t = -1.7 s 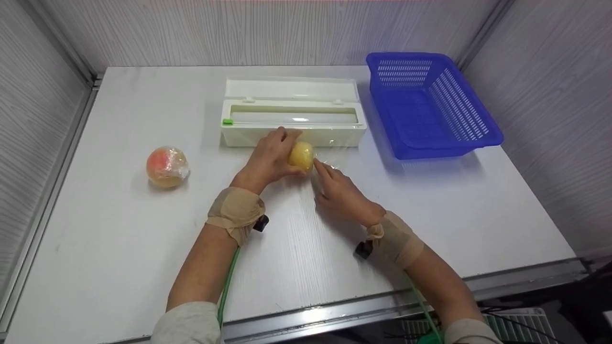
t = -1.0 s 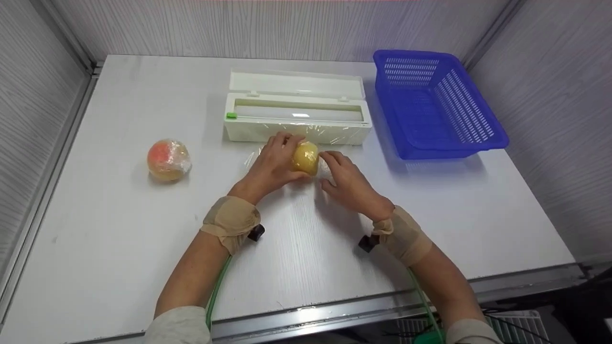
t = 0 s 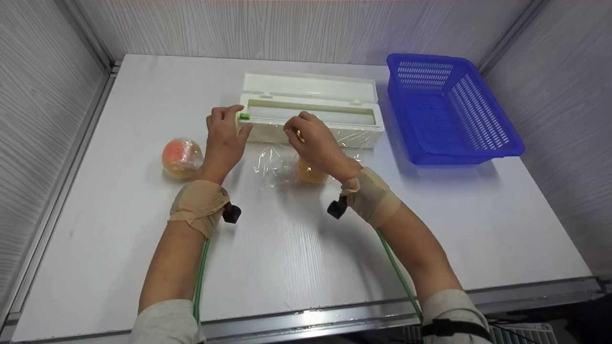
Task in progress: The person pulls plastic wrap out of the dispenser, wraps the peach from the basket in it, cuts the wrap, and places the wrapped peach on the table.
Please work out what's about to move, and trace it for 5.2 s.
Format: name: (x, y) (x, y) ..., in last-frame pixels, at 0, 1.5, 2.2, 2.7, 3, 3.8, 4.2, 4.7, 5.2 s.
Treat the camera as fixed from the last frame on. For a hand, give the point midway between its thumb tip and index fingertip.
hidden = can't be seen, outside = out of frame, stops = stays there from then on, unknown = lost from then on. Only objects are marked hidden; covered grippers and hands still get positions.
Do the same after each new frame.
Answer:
green slide cutter: (245, 116) hidden (264, 118) (282, 119) (305, 121) (347, 124) (351, 123) (371, 125) (377, 125)
right hand: (283, 128) (249, 111) (263, 114) (280, 114) (304, 115) (344, 117) (349, 117) (372, 118) (380, 119)

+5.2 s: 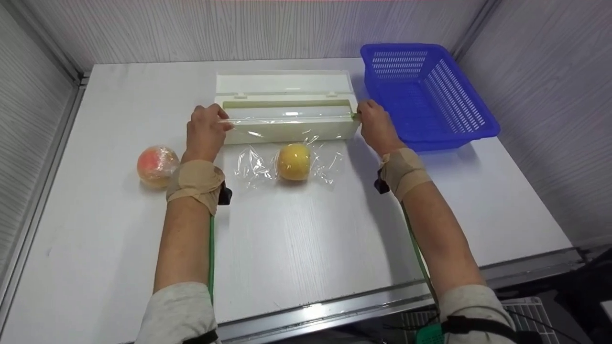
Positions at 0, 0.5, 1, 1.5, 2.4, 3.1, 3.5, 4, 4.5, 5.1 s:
yellow peach: (294, 161) (294, 161) (294, 161) (296, 163) (298, 169) (300, 185) (299, 192) (304, 199) (307, 200) (314, 203)
clear plastic wrap sheet: (289, 158) (289, 158) (289, 158) (295, 155) (297, 164) (298, 183) (296, 192) (299, 199) (304, 200) (313, 204)
left hand: (226, 118) (218, 104) (263, 124) (290, 158) (292, 166) (295, 183) (294, 188) (297, 188) (303, 174) (311, 189)
right hand: (358, 111) (355, 112) (313, 132) (294, 158) (296, 164) (297, 175) (295, 179) (298, 195) (301, 197) (302, 189)

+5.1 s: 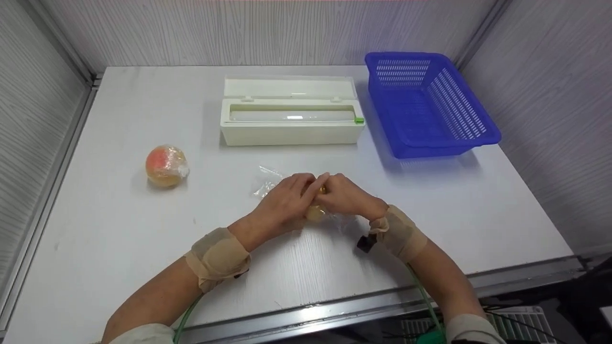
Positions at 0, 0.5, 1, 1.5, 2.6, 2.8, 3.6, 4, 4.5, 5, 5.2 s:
yellow peach: (317, 204) (320, 198) (318, 157) (315, 149) (318, 148) (318, 148) (316, 146) (305, 144) (305, 147) (302, 150) (300, 150)
clear plastic wrap sheet: (315, 205) (320, 199) (320, 157) (319, 150) (319, 150) (319, 150) (318, 147) (308, 145) (312, 153) (307, 155) (306, 154)
left hand: (314, 190) (321, 180) (313, 149) (311, 143) (317, 144) (321, 145) (321, 138) (312, 138) (304, 130) stops
right hand: (305, 191) (307, 169) (318, 157) (339, 147) (335, 151) (331, 152) (327, 156) (312, 160) (327, 146) (313, 172) (315, 170)

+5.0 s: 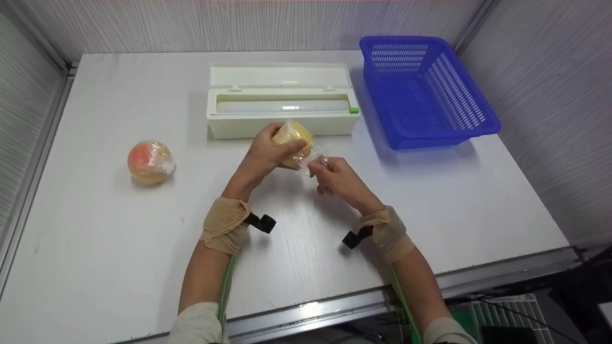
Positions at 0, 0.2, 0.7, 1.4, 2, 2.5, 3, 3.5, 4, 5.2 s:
yellow peach: (294, 143) (292, 143) (299, 139) (317, 148) (313, 147) (318, 153) (319, 155) (321, 160) (321, 167) (324, 165)
clear plastic wrap sheet: (299, 148) (298, 148) (301, 140) (316, 150) (315, 148) (318, 155) (318, 157) (320, 162) (320, 169) (324, 168)
left hand: (296, 130) (294, 127) (302, 126) (317, 127) (318, 129) (312, 125) (310, 124) (310, 130) (312, 124) (324, 148)
right hand: (306, 166) (308, 164) (305, 164) (313, 158) (328, 135) (317, 138) (327, 138) (329, 137) (313, 144) (333, 137)

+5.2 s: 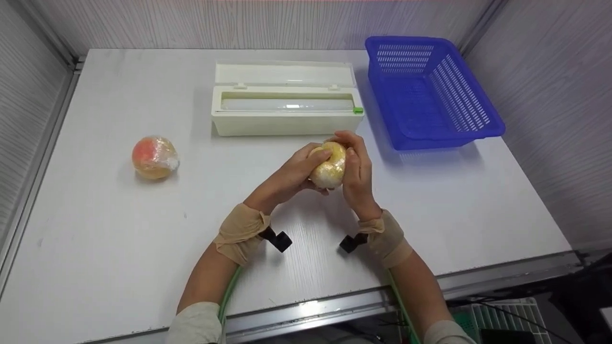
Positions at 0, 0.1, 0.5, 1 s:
yellow peach: (328, 164) (328, 164) (295, 156) hidden
clear plastic wrap sheet: (328, 167) (328, 167) (295, 156) hidden
left hand: (328, 147) (328, 145) (297, 149) unknown

